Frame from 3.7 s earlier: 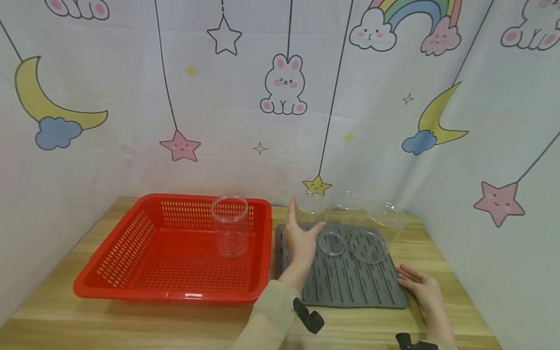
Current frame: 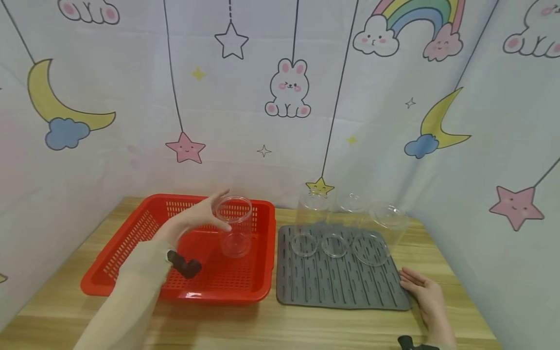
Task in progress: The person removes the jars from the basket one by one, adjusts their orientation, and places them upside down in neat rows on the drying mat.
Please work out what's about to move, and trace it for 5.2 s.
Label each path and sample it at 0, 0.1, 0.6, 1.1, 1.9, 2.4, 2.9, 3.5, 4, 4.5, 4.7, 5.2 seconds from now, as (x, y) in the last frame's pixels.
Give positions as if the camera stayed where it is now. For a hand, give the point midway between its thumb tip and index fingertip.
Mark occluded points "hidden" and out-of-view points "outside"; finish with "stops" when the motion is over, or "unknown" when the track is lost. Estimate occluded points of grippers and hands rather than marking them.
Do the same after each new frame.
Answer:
clear plastic jar: (235, 227) (235, 227) (235, 227) (235, 226) (230, 208) (252, 199) (266, 222) (287, 237) (290, 238) (305, 236) (310, 231) (309, 230)
left hand: (228, 206) (229, 208) (234, 214) (233, 215) (231, 196) (250, 198) (280, 221) (302, 239) (307, 243) (290, 232) (271, 217) (263, 212)
right hand: (395, 273) (395, 273) (394, 272) (394, 272) (398, 262) (391, 239) (356, 237) (316, 245) (314, 247) (327, 241) (332, 240) (335, 243)

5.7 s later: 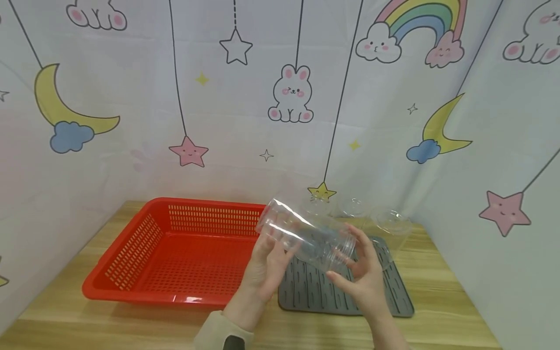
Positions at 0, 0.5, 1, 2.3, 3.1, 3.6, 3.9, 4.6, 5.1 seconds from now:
clear plastic jar: (306, 236) (309, 239) (321, 242) (374, 256) (395, 267) stops
left hand: (275, 217) (281, 222) (290, 224) (359, 243) (386, 255) stops
right hand: (332, 246) (335, 246) (350, 247) (398, 271) stops

